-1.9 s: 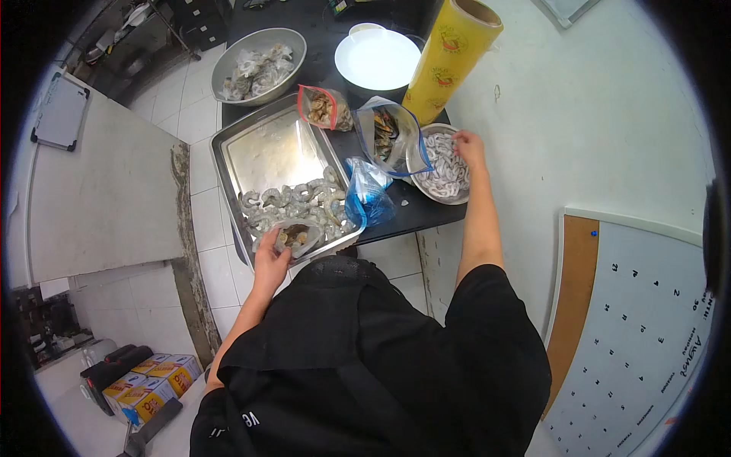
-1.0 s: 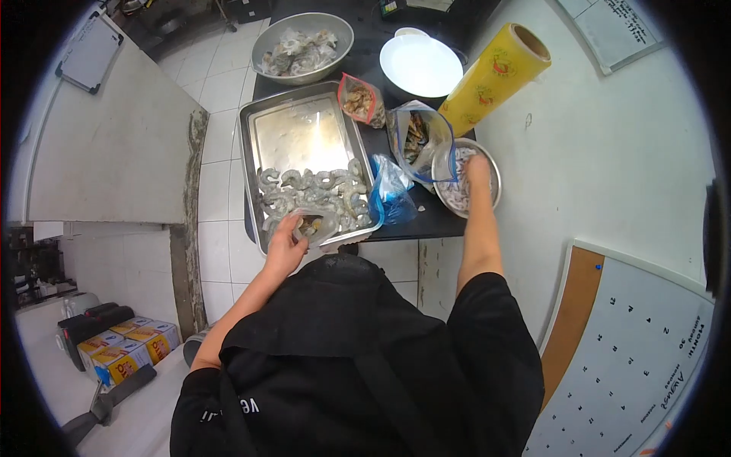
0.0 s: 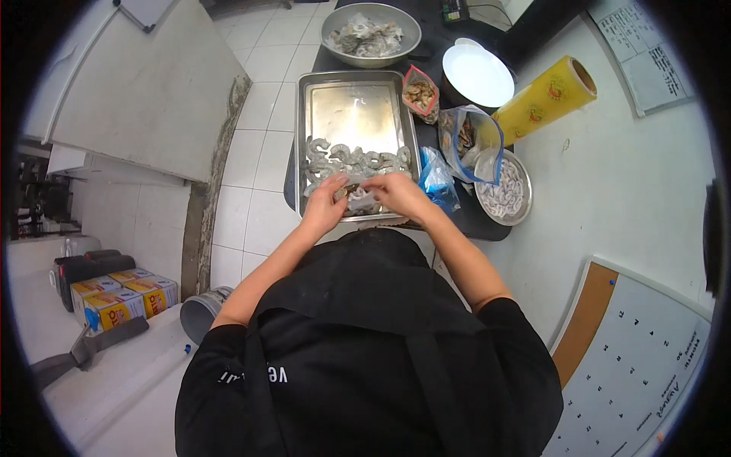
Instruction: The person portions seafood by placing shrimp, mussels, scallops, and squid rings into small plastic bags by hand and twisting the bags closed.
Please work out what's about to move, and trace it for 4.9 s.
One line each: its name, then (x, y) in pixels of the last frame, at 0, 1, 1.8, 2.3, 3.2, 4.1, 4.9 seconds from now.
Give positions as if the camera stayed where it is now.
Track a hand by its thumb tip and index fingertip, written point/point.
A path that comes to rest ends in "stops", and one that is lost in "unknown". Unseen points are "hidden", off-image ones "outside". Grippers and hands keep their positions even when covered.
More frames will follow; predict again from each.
small clear plastic bag: (358, 198) (320, 175) (338, 177) (313, 204) (346, 200) (345, 198) (350, 192)
left hand: (342, 199)/(345, 179) (309, 192)/(279, 116) (359, 170)/(361, 172) (330, 192)/(327, 180) (342, 187)/(344, 182) (342, 183)/(344, 183) (349, 186)/(346, 184)
right hand: (372, 193)/(368, 185) (325, 172)/(326, 163) (329, 102)/(345, 124) (350, 190)/(342, 168) (360, 178)/(355, 179) (348, 187)/(347, 181) (353, 182)/(357, 182)

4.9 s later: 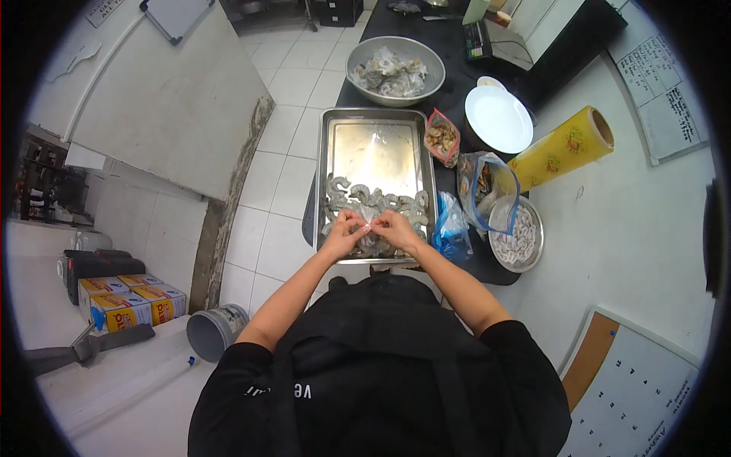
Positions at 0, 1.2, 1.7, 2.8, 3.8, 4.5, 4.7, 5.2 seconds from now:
small clear plastic bag: (368, 236) (367, 235) (359, 218) hidden hidden hidden hidden hidden
small clear plastic bag: hidden hidden hidden hidden (452, 224) (445, 222) (440, 225) (401, 214)
left hand: (367, 230)/(364, 227) (364, 231)/(364, 224) (341, 206)/(348, 205) (405, 242)/(413, 223) (439, 253)/(444, 229) (437, 219)/(443, 211) (417, 201)/(422, 202) (382, 191)/(385, 197)
right hand: (371, 227)/(375, 226) (377, 216)/(377, 208) (369, 217)/(369, 215) (442, 250)/(440, 246) (460, 225)/(464, 224) (476, 205)/(471, 202) (463, 196)/(459, 193) (410, 210)/(414, 207)

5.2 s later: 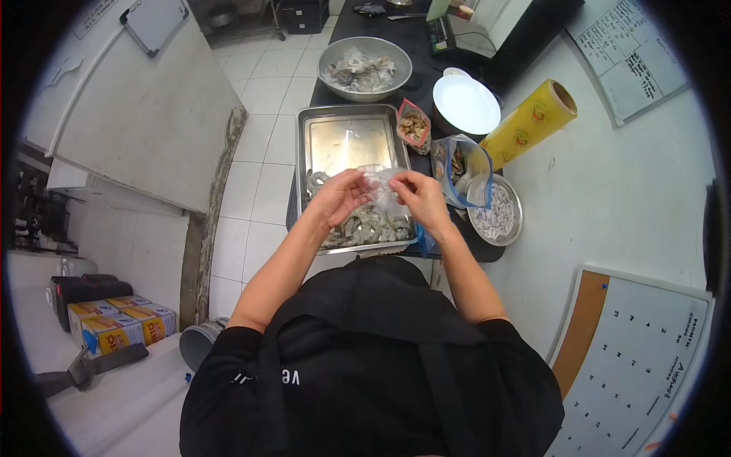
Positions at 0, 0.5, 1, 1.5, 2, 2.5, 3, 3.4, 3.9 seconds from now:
small clear plastic bag: (383, 191) (378, 204) (370, 203) (370, 199) (373, 201) (387, 196) (393, 204) (388, 202) (390, 212)
left hand: (362, 171)/(365, 176) (374, 188)/(366, 177) (350, 196)/(349, 192) (348, 189)/(345, 180) (347, 193)/(343, 184) (366, 203)/(369, 191) (378, 211)/(382, 202) (373, 212)/(375, 201) (376, 217)/(378, 208)
right hand: (391, 186)/(393, 184) (386, 192)/(388, 182) (389, 206)/(391, 196) (394, 198)/(395, 195) (391, 201)/(392, 183) (425, 188)/(418, 181) (451, 173)/(451, 171) (449, 178)/(452, 165) (457, 167)/(458, 162)

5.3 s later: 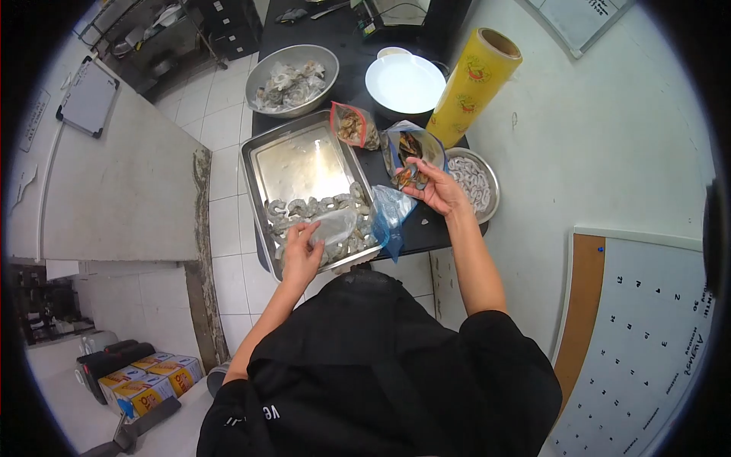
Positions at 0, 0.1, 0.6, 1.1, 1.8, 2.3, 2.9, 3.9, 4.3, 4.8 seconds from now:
small clear plastic bag: (333, 227) (332, 226) (316, 242) (316, 240) (312, 247) (314, 249) (310, 254) (310, 249) (308, 251) (304, 253)
handful of mussels: (411, 176) (396, 187) (319, 240) (314, 243) (313, 249) (315, 251) (313, 254) (311, 251) (309, 253) (307, 256)
handful of scallops: hidden hidden hidden hidden hidden hidden hidden (324, 177) (324, 211) (323, 232)
left hand: (320, 244)/(318, 225) (318, 243)/(316, 223) (309, 251)/(302, 229) (309, 250)/(296, 231) (307, 260)/(296, 240) (311, 261)/(299, 242) (307, 266)/(297, 248) (305, 258)/(295, 238) (302, 260)/(294, 238) (300, 261)/(291, 238)
right hand: (420, 164)/(409, 162) (411, 168)/(394, 169) (321, 227)/(314, 225) (326, 243)/(323, 234) (340, 128)/(343, 127) (338, 118)/(340, 121) (342, 129)/(344, 128) (328, 151)/(305, 167) (324, 183)/(301, 201) (316, 208)/(301, 225)

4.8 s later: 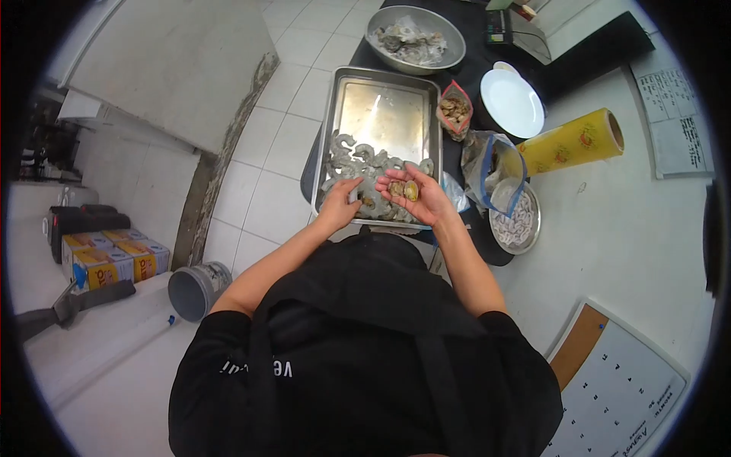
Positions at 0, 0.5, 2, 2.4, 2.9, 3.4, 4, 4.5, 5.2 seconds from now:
small clear plastic bag: (367, 199) (359, 193) (346, 199) (347, 199) (349, 196) (347, 198) (342, 197) (352, 195) (375, 200)
handful of scallops: (404, 190) (364, 191) (348, 203) (350, 202) hidden hidden hidden hidden hidden
handful of raw shrimp: hidden hidden (377, 142) (372, 175) (377, 176) (369, 197) (348, 195) (353, 197) hidden
left hand: (358, 204)/(361, 179) (345, 199)/(348, 180) (337, 211)/(337, 196) (337, 208)/(336, 191) (339, 202)/(339, 185) (335, 207)/(339, 186) (330, 204)/(332, 187) (339, 201)/(339, 183) (368, 206)/(370, 189)
right hand: (410, 164)/(386, 172) (365, 181)/(365, 181) (375, 142)/(375, 138) (373, 184)/(374, 178) (377, 189)/(380, 180) (377, 198)/(371, 198) (356, 197)/(356, 191) (365, 198)/(364, 193) (523, 215)/(527, 214)

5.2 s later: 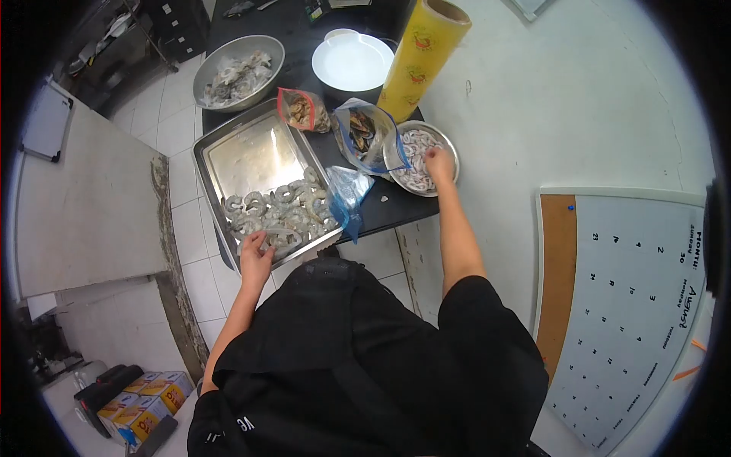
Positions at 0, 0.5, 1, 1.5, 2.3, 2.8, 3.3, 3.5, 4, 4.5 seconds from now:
small clear plastic bag: (274, 240) (279, 241) (281, 242) (278, 240) (273, 246) (271, 242) (260, 243) (256, 243) (255, 244) (257, 237)
white squid rings: hidden (442, 144) (424, 144) (428, 138) (272, 245) (267, 244) hidden hidden hidden hidden
left hand: (271, 250)/(265, 233) (273, 250)/(267, 233) (276, 253)/(270, 235) (276, 253)/(268, 234) (267, 254)/(258, 233) (258, 255)/(254, 238) (243, 250)/(240, 236) (239, 253)/(234, 239) stops
right hand: (428, 153)/(433, 148) (443, 147)/(441, 140) (427, 142)/(426, 141) (427, 142)/(429, 132) (278, 241)/(270, 237) (284, 230)/(288, 223) (271, 230)/(272, 228) (275, 223)/(277, 223) (268, 224)/(273, 222) (276, 207)/(285, 204)

